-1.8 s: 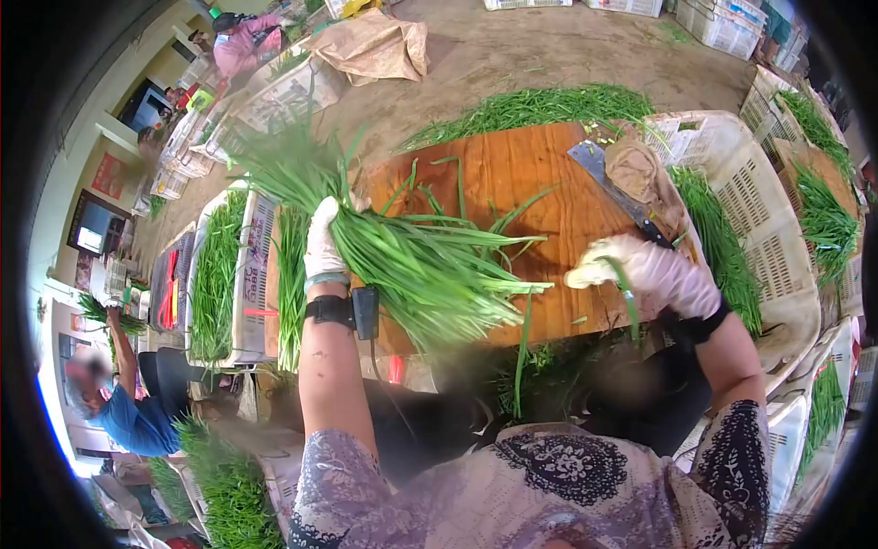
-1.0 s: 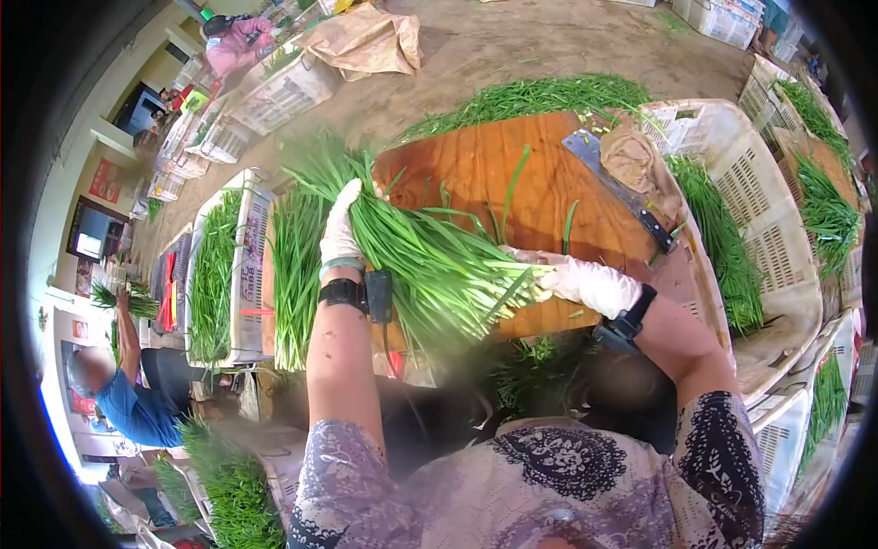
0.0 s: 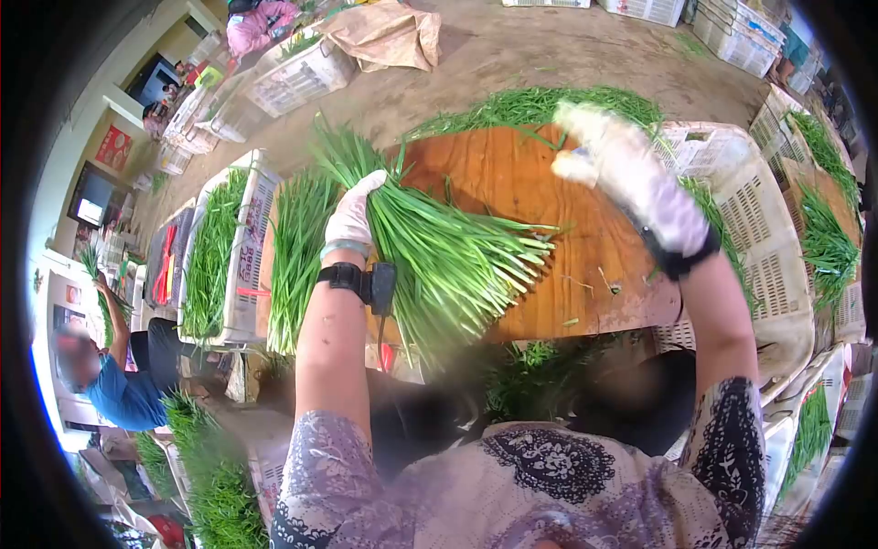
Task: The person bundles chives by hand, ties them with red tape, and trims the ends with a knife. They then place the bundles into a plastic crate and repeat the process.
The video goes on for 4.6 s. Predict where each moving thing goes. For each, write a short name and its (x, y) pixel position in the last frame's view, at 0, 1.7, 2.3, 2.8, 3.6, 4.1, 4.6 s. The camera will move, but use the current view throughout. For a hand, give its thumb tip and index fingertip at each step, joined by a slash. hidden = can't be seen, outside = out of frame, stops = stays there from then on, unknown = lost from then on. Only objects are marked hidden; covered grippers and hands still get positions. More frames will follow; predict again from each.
large bunch of green chives: (425, 243) (434, 237) (446, 229) (448, 224) (447, 224) (439, 227) (445, 222)
left hand: (379, 173)/(387, 176) (385, 172)/(395, 160) (398, 171)/(411, 158) (399, 163)/(412, 159) (394, 167)/(403, 166) (387, 180)/(397, 167) (390, 180)/(401, 168)
right hand: (568, 160)/(557, 107) (528, 230)/(533, 155) (557, 242)/(549, 187) (524, 281)/(493, 255) (603, 200)/(585, 174) (525, 259)/(536, 271) (511, 270)/(509, 231)

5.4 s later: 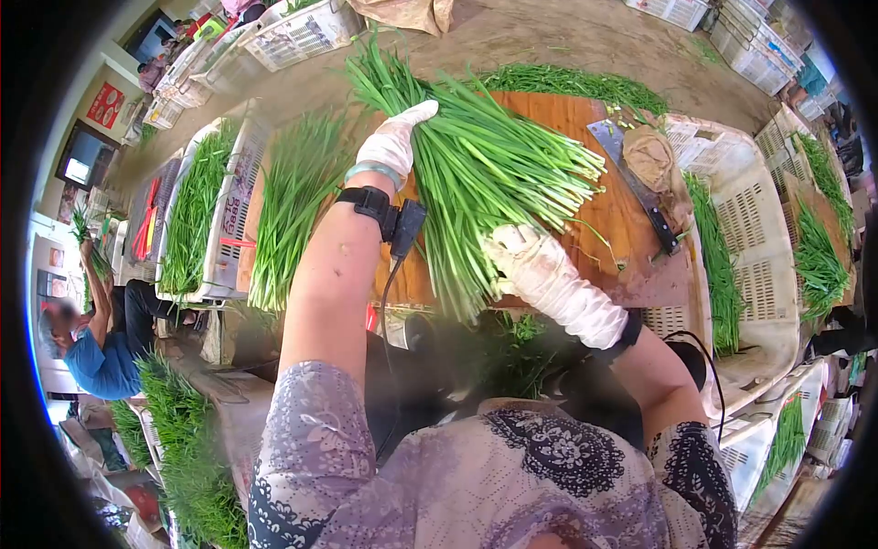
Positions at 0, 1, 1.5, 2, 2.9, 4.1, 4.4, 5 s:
left hand: (424, 121)/(434, 108) (417, 123)/(428, 110) (418, 122)/(426, 109) (421, 120)/(427, 105) (426, 108)/(421, 114) (431, 147)/(431, 123) (426, 156)/(432, 122) (434, 113)/(430, 113)
right hand: (502, 280)/(485, 245) (643, 374)/(646, 374) (624, 150)/(617, 126) (528, 306)/(530, 303) (503, 316)/(509, 311) (526, 272)/(522, 252) (467, 305)/(466, 278) (486, 298)/(491, 298)

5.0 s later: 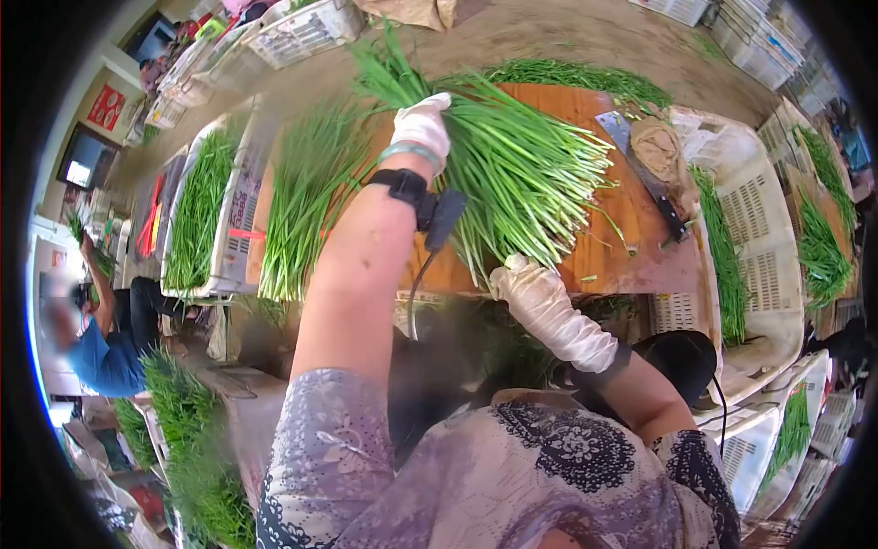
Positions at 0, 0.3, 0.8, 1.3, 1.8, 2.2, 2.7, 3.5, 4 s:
large bunch of green chives: (497, 158) (495, 164) (501, 160) (505, 159) (502, 170) (498, 173) (500, 172) (497, 184) (493, 180)
left hand: (447, 103)/(442, 104) (440, 103)/(451, 105) (464, 98)/(465, 99) (470, 97)/(469, 102) (474, 105)/(471, 105) (453, 116)/(461, 110) (463, 114)/(465, 110) (477, 115)/(461, 123) (465, 109)/(459, 114)
right hand: (502, 283)/(507, 283) (555, 360)/(559, 356) (548, 237)/(546, 230) (552, 259)/(543, 246) (533, 297)/(534, 283) (523, 330)/(526, 328) (490, 302)/(491, 298) (565, 315)/(559, 303) (538, 357)/(529, 356)

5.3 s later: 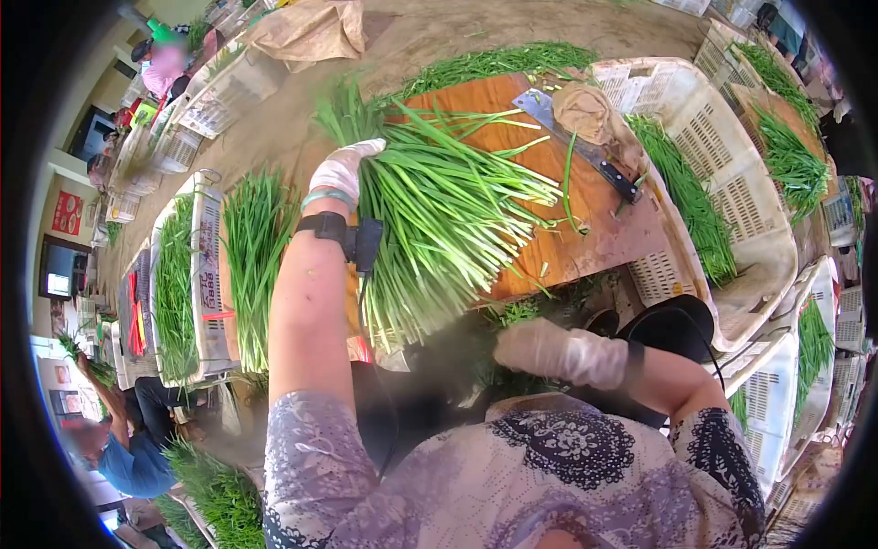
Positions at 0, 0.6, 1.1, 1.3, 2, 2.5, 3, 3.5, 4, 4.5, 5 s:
large bunch of green chives: (418, 203) (422, 202) (427, 192) (429, 198) (399, 202) (390, 212) (431, 211) (433, 203) (411, 210) (393, 211) (419, 216)
left hand: (379, 141)/(383, 146) (385, 145)/(381, 152) (398, 133)/(390, 138) (393, 142)/(382, 149) (342, 153)/(331, 154) (367, 240)/(358, 233) (386, 250)/(382, 233) (431, 243)/(433, 198) (409, 265)/(422, 222) (406, 283)/(421, 251) (377, 183)/(366, 154)
right hand: (515, 358)/(503, 357) (517, 257)/(516, 253) (539, 212)/(540, 210) (541, 235)/(542, 233) (507, 216)/(495, 205) (441, 202)/(469, 138) (502, 219)/(527, 152) (427, 329)/(426, 327) (444, 169)/(438, 153) (410, 132)/(421, 135) (364, 104)/(360, 104)

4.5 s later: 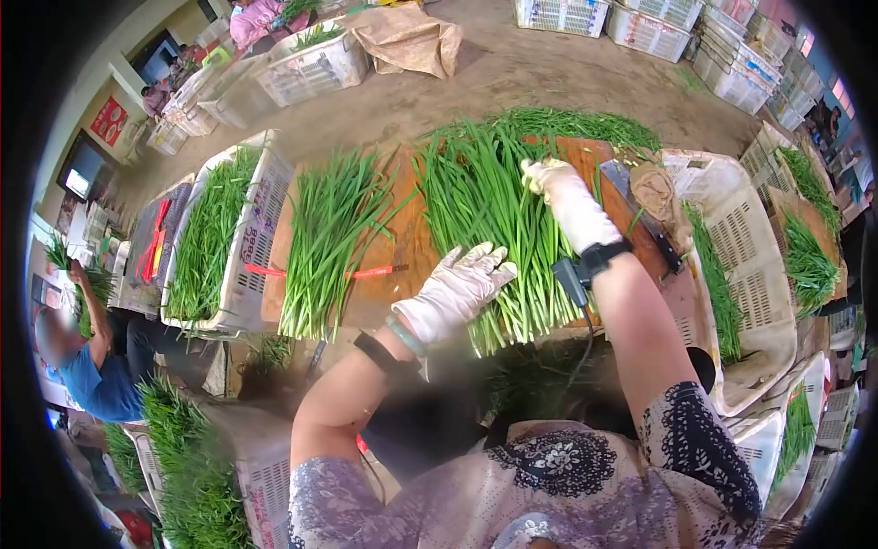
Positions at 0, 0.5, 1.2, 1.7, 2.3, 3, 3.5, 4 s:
large bunch of green chives: (497, 226) (528, 236) (528, 236) (518, 247) (499, 276) (503, 231) (517, 236) (533, 230)
left hand: (492, 292)/(513, 268) (521, 196)/(511, 171) (457, 181)/(428, 152) (476, 293)/(438, 252) (378, 304)/(362, 270) (497, 352)/(489, 313) (469, 318)/(436, 271) (508, 235)/(475, 209)
right hand: (522, 165)/(526, 171) (550, 133)/(540, 130) (655, 90)/(646, 88) (586, 252)/(605, 216) (618, 274)/(602, 266) (461, 258)/(466, 254) (628, 152)/(643, 139) (571, 247)/(594, 207)

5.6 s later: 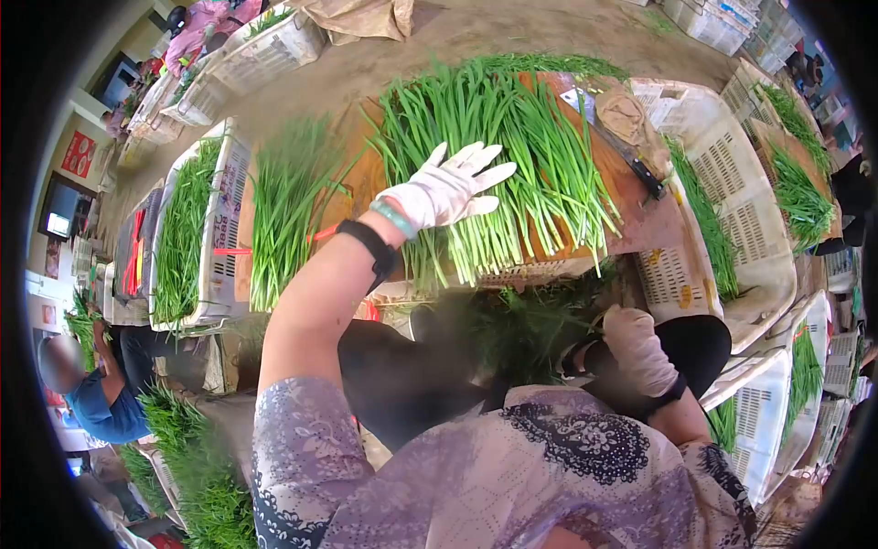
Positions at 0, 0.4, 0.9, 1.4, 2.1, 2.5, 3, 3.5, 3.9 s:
large bunch of green chives: (487, 167) (471, 169) (458, 169) (467, 172) (460, 167) (467, 171) (475, 176) stops
left hand: (492, 205)/(513, 163) (475, 209)/(492, 166) (478, 199)/(498, 172) (490, 202)/(505, 178) (482, 208)/(505, 177) unknown
right hand: (590, 323)/(591, 318) (489, 235)/(485, 221) (486, 238)/(506, 229) (506, 280)/(528, 283) (495, 242)/(506, 239) (489, 252)/(494, 249) (496, 307)/(500, 312) (519, 243)/(526, 240) (528, 261)/(528, 259)

